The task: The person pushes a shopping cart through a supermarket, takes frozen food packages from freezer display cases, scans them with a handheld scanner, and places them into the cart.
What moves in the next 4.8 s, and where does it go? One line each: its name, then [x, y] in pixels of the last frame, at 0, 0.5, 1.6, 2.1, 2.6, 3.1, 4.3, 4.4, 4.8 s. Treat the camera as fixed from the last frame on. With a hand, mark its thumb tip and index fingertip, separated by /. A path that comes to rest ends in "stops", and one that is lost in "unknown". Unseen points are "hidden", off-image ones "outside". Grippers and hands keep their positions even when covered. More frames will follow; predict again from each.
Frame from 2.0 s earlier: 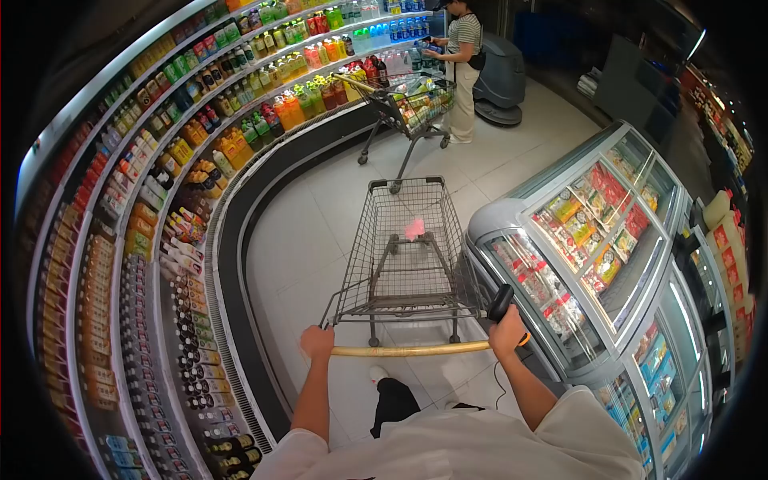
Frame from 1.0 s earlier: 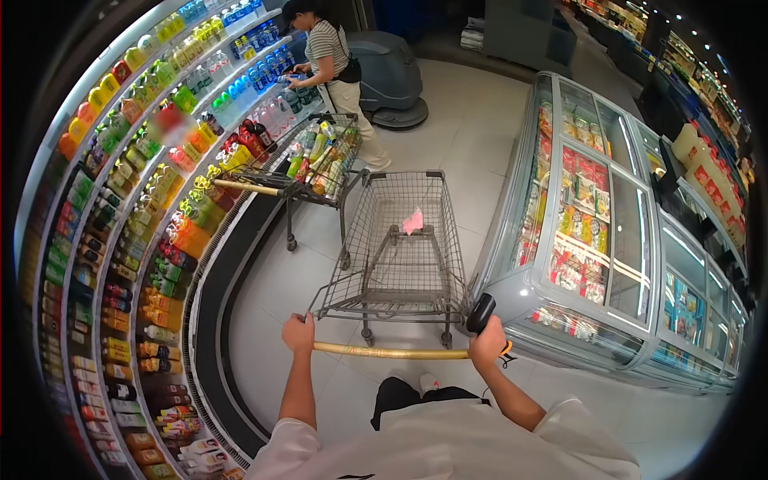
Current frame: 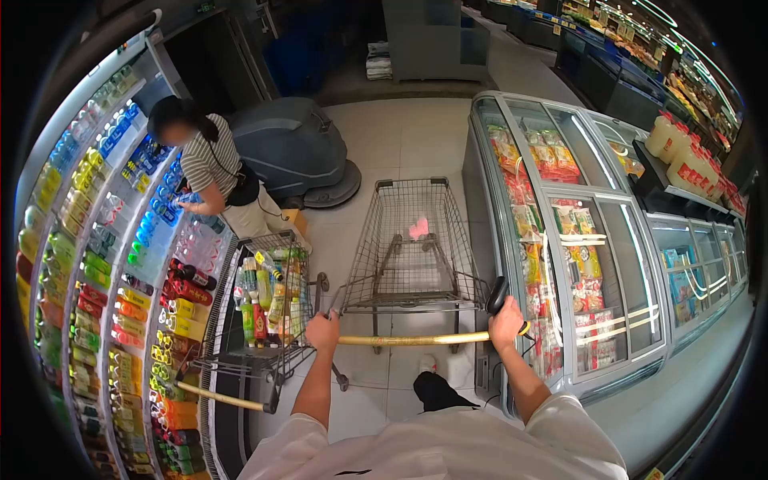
wire shopping cart with yellow handle: [412, 256] [408, 178] [422, 91] [437, 74] [464, 68] [491, 69] [556, 79] [561, 80] [580, 86]
black handheld barcode scanner: [497, 296] [479, 191] [456, 91] [453, 74] [469, 67] [494, 69] [562, 77] [568, 78] [587, 84]
left hand: [334, 312]/[325, 318] [345, 208]/[338, 218] [376, 90]/[370, 93] [392, 65]/[387, 67] [423, 51]/[419, 51] [455, 48]/[450, 48] [530, 55]/[526, 55] [536, 56]/[532, 56] [556, 64]/[553, 63]
right hand: [499, 315]/[507, 303] [480, 207]/[487, 194] [456, 97]/[459, 92] [451, 78]/[455, 75] [463, 69]/[468, 68] [489, 71]/[494, 70] [558, 78]/[561, 77] [564, 79]/[567, 78] [583, 84]/[587, 84]

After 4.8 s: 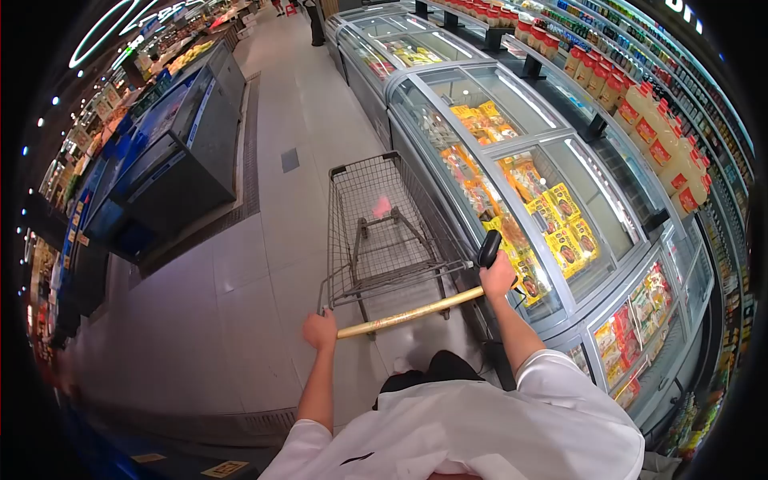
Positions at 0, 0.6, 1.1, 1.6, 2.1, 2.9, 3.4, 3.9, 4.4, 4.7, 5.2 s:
wire shopping cart with yellow handle: [384, 234] [368, 167] [353, 129] [343, 103] [332, 88] [321, 78] [326, 70] stops
black handheld barcode scanner: [490, 250] [435, 141] [399, 92] [375, 64] [358, 46] [356, 43] [364, 48] [373, 46] [389, 33] [422, 65] [423, 70]
sliding glass freezer lid: [402, 54] [402, 54] [402, 54] [402, 54] [402, 54] [402, 54] [404, 50] [424, 52] [436, 49] stops
left hand: [327, 312]/[318, 320] [311, 192]/[304, 200] [300, 130]/[294, 138] [296, 95]/[290, 101] [292, 76]/[287, 81] [335, 40]/[334, 39] [389, 42]/[389, 39] [417, 39]/[416, 39] [429, 34]/[429, 33] [409, 67]/[407, 67] [410, 61]/[412, 64]
right hand: [487, 266]/[497, 255] [436, 153]/[443, 142] [401, 100]/[404, 92] [377, 69]/[379, 64] [361, 51]/[362, 45] [348, 45]/[358, 46] [356, 46]/[363, 51] [367, 43]/[373, 47] [384, 29]/[387, 34] [417, 63]/[417, 66] [418, 68]/[419, 71]

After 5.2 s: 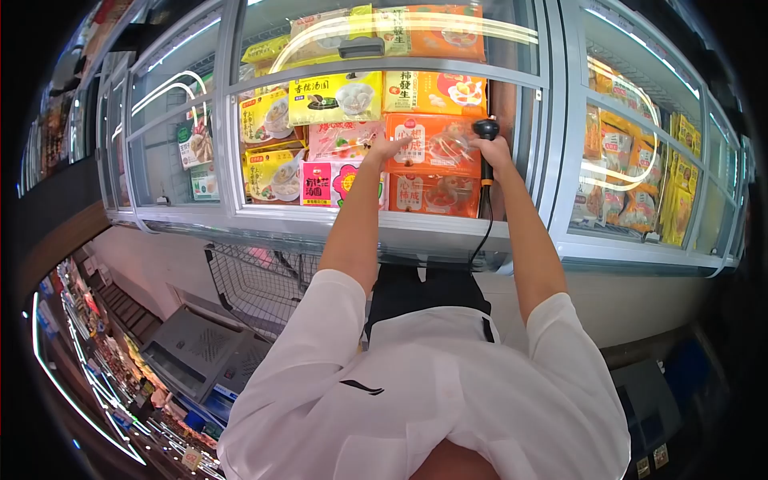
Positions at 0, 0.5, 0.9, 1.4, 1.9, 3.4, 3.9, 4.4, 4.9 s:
black handheld barcode scanner: [486, 133] [478, 169] [271, 341] [228, 429] [243, 468] [240, 465] [235, 456] [238, 399] [181, 371]
orange tangyuan package with white label: [433, 143] [357, 212] [277, 353] [265, 422] [252, 425] [263, 401] [262, 403] [276, 332] [230, 313]
left hand: [416, 138]/[400, 128] [291, 232]/[287, 209] [252, 390]/[251, 373] [267, 455]/[263, 446] [259, 449]/[252, 430] [277, 453]/[262, 446] [270, 462]/[254, 451] [251, 406]/[244, 378] [227, 373]/[231, 363]
right hand: [472, 142]/[475, 141] [444, 206]/[454, 177] [290, 369]/[267, 329] [251, 440]/[234, 419] [261, 469]/[245, 464] [248, 470]/[246, 458] [248, 460]/[246, 452] [265, 412]/[251, 397] [197, 380]/[191, 366]

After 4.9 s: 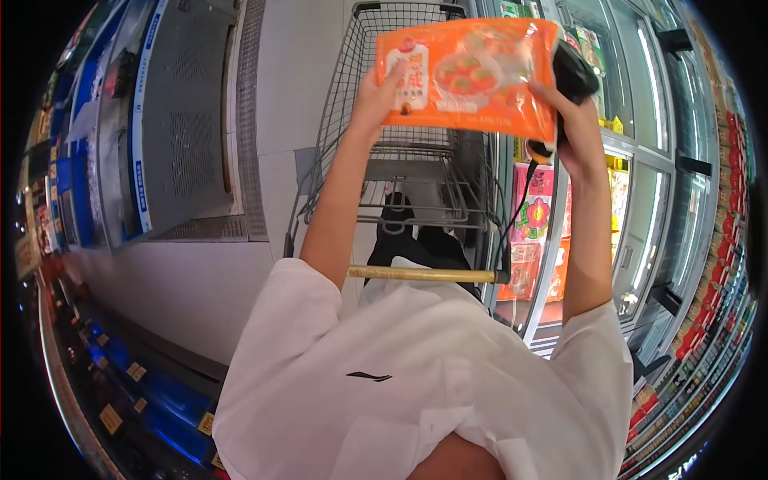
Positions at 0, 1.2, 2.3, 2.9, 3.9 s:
black handheld barcode scanner: [572, 77] [463, 100] [582, 299] [579, 300] [610, 353]
orange tangyuan package with white label: [466, 79] [418, 126] [414, 119] stops
orange and yellow persimmon-print package: [581, 269] [581, 269] [581, 269] [574, 269] [601, 301]
left hand: [403, 65]/[402, 67] [406, 144]/[400, 140] [584, 262]/[588, 246] [580, 264]/[575, 246] [610, 278]/[600, 265]
right hand: [537, 88]/[537, 69] [452, 120]/[460, 120] [581, 295]/[576, 297] [576, 297]/[573, 303] [603, 348]/[613, 332]

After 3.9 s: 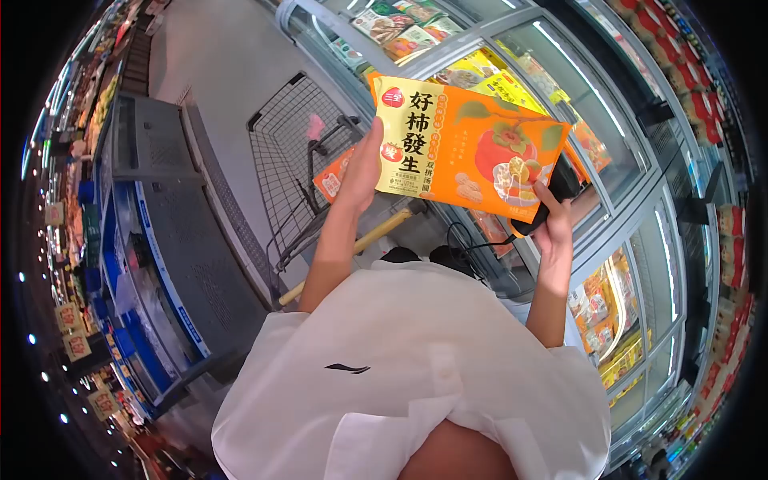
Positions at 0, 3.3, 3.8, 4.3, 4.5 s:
black handheld barcode scanner: [559, 186] [295, 206] [279, 181] [325, 151] [302, 97]
orange and yellow persimmon-print package: [468, 149] hidden hidden [357, 161] [343, 136]
right hand: [535, 186]/[538, 163] [291, 229]/[296, 221] [268, 216]/[277, 194] [317, 187]/[320, 160] [289, 133]/[295, 112]

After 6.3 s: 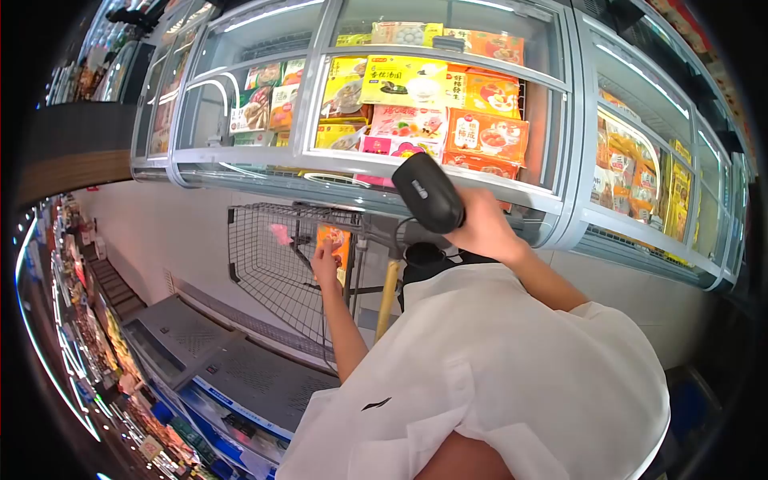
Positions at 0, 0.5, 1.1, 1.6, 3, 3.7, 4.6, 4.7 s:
black handheld barcode scanner: [428, 194] [502, 112] [519, 127] [545, 106] [283, 311] [265, 323] [281, 415] [274, 406]
orange tangyuan package with white label: [486, 136] [486, 136] [485, 135] [478, 124] [284, 379] [275, 379] hidden hidden
left hand: [331, 242]/[335, 243] [465, 128]/[453, 124] [463, 125]/[450, 119] [427, 113]/[417, 113] [273, 407]/[274, 391] [265, 400]/[266, 383] unknown
right hand: [440, 223]/[433, 193] [504, 128]/[504, 126] [514, 136]/[519, 136] [535, 119]/[535, 116] [295, 333]/[289, 312] [282, 348]/[270, 319] [297, 429]/[288, 415] [289, 415]/[285, 406]

